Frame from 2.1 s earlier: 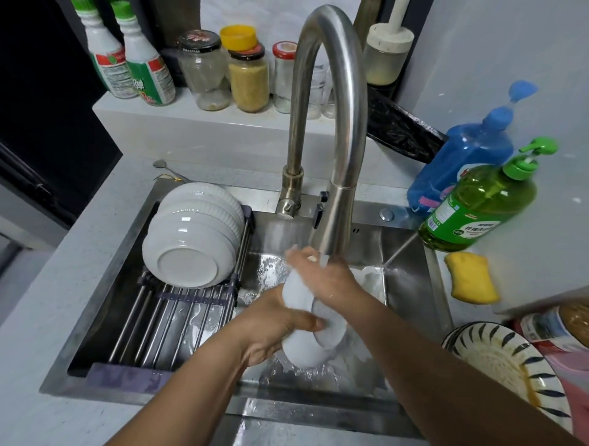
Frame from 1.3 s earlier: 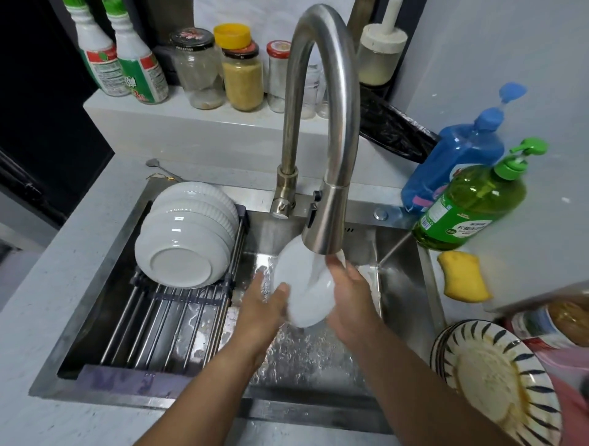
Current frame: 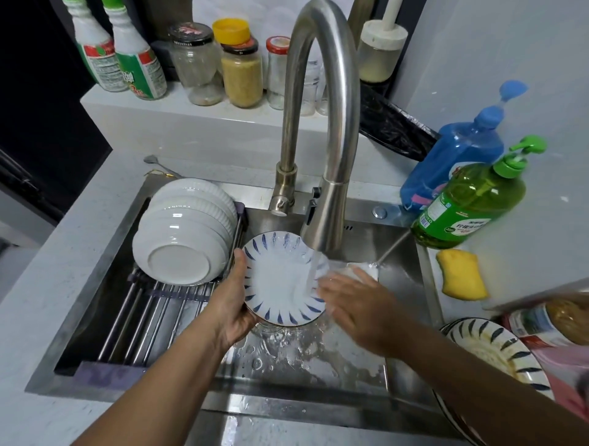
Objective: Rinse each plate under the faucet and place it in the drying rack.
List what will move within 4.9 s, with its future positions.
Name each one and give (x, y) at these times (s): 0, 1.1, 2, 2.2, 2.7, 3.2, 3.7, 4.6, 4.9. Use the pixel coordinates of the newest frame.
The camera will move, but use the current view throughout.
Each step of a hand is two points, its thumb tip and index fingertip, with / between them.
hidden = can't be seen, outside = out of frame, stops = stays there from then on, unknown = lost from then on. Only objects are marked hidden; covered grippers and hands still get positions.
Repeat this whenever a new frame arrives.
white plate with blue-striped rim: (283, 279) (308, 285) (198, 265) (191, 265) (192, 266) (179, 265) stops
white plate with blue-striped rim: (492, 366) (492, 366) (492, 366) (492, 366) (492, 366) (492, 366) (492, 366) (477, 381) (480, 379)
left hand: (239, 249)/(270, 259) (265, 303)/(279, 301) (115, 241)/(165, 257) (122, 236)/(165, 261) (118, 232)/(156, 259) (175, 250)/(206, 274) (349, 317)/(353, 303) (444, 331)/(450, 319) (449, 330)/(458, 318)
right hand: (328, 303)/(315, 290) (361, 265)/(342, 265) (202, 257)/(221, 258) (196, 252)/(212, 264) (199, 268)/(209, 269) (280, 274)/(275, 275) (398, 289)/(389, 292) (479, 305)/(475, 318) (481, 293)/(473, 298)

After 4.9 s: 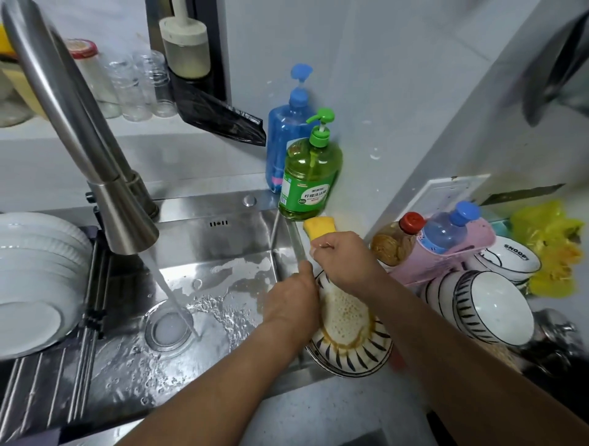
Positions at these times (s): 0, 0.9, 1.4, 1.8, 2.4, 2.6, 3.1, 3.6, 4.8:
white plate with blue-striped rim: (346, 320) (213, 282) (177, 274) (180, 288) (169, 288) (171, 287) (183, 293) (179, 293) (190, 291)
left hand: (302, 288)/(308, 276) (167, 305)/(160, 289) (136, 315)/(120, 300) (159, 330)/(152, 303) (155, 327)/(137, 297) (122, 315)/(121, 287) (101, 288)/(152, 290) (100, 284)/(152, 292) (145, 327)/(147, 318)
right hand: (316, 249)/(312, 255) (227, 260)/(228, 268) (198, 270)/(207, 269) (207, 291)/(204, 295) (181, 306)/(178, 304) (192, 277)/(194, 288) (122, 316)/(109, 305) (111, 311)/(102, 299) (205, 250)/(208, 279)

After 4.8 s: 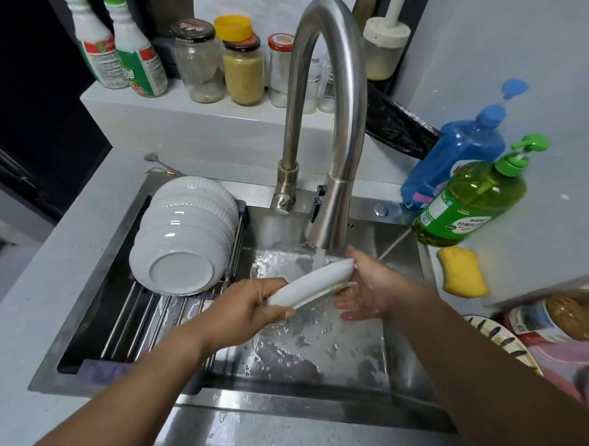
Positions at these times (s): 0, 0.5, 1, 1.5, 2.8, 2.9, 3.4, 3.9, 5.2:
white plate with blue-striped rim: (311, 284) (302, 301) (287, 271) (292, 275) (310, 290) (304, 287) (306, 288) (297, 280) (310, 270)
left hand: (296, 313)/(297, 305) (301, 289)/(303, 275) (266, 262)/(274, 261) (310, 290)/(302, 263) (286, 260)/(280, 247) (321, 272)/(318, 249) (293, 255)/(282, 248) (305, 291)/(303, 273) (299, 265)/(290, 250)
right hand: (346, 252)/(338, 281) (279, 242)/(279, 236) (313, 260)/(304, 264) (330, 249)/(310, 270) (323, 248)/(312, 262) (326, 248)/(316, 264) (338, 251)/(327, 270) (326, 253)/(313, 269) (320, 252)/(318, 251)

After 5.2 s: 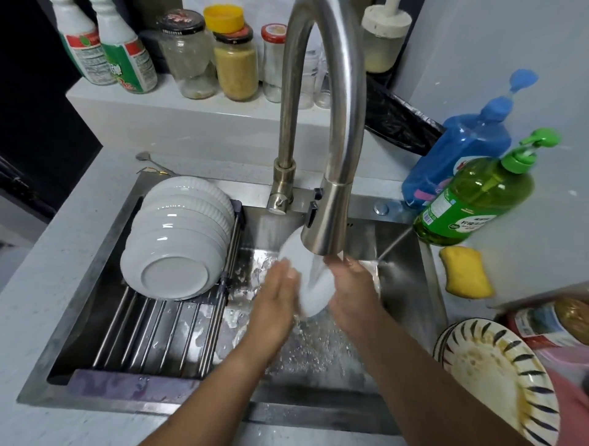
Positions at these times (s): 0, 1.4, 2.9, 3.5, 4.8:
white plate with blue-striped rim: (308, 273) (290, 277) (293, 283) (219, 285) (180, 277)
left hand: (296, 270)/(287, 253) (249, 262)/(275, 269) (249, 300)/(264, 290) (112, 271)/(182, 278) (134, 268)/(176, 291)
right hand: (318, 255)/(316, 254) (331, 275)/(327, 248) (319, 295)/(322, 259) (227, 300)/(251, 274) (246, 281)/(243, 291)

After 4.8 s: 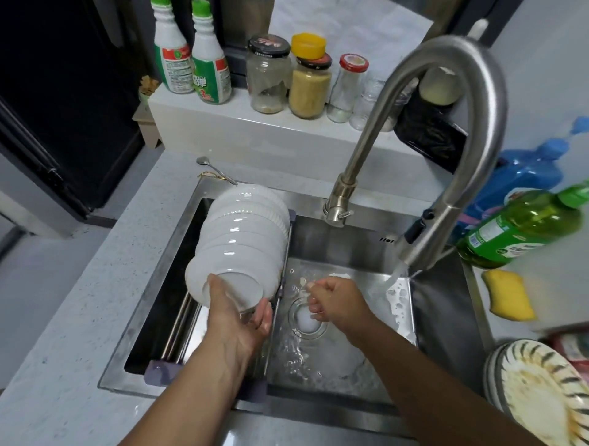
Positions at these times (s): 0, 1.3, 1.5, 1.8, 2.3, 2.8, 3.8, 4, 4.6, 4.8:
white plate with blue-striped rim: (232, 279) (219, 279) stops
white plate with blue-striped rim: (549, 397) (541, 408) (550, 410) (553, 402) (434, 312) (361, 278) (355, 291) (360, 302) (361, 301) (369, 306)
left hand: (215, 266)/(244, 292) (505, 351)/(493, 343) (512, 353)/(497, 354) (520, 349)/(512, 355) (402, 317)/(394, 316) (345, 313)/(341, 284) (347, 322)/(334, 284) (337, 283)/(342, 283) (329, 286)/(338, 281) (334, 280)/(351, 287)
right hand: (310, 287)/(307, 296) (517, 322)/(513, 331) (525, 310)/(512, 308) (528, 299)/(511, 290) (454, 276)/(443, 270) (405, 289)/(417, 287) (377, 305)/(375, 311) (392, 291)/(385, 295) (403, 289)/(407, 286) (370, 292)/(365, 288)

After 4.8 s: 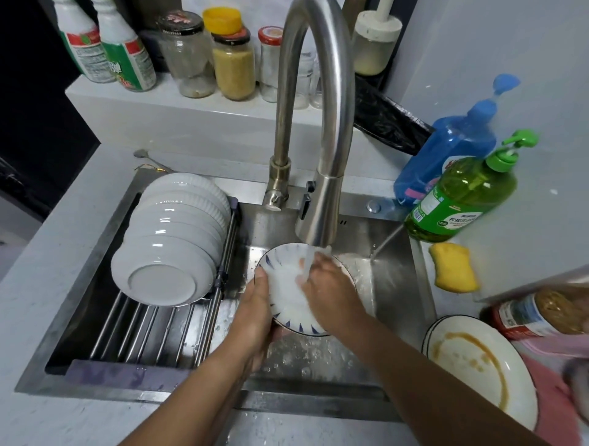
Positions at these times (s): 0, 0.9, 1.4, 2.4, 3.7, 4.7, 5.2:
white plate with blue-striped rim: (302, 289) (278, 284) (281, 284) (277, 269) (297, 306) (295, 287) (287, 284)
left hand: (259, 265)/(282, 271) (232, 251)/(260, 268) (237, 259)/(263, 276) (266, 260)/(276, 259) (297, 319)/(302, 283) (300, 289)/(301, 267) (275, 285)/(282, 269)
right hand: (301, 275)/(303, 271) (298, 316)/(276, 310) (308, 309)/(309, 288) (299, 253)/(285, 249) (264, 240)/(279, 251) (288, 234)/(300, 242) (306, 255)/(302, 267)

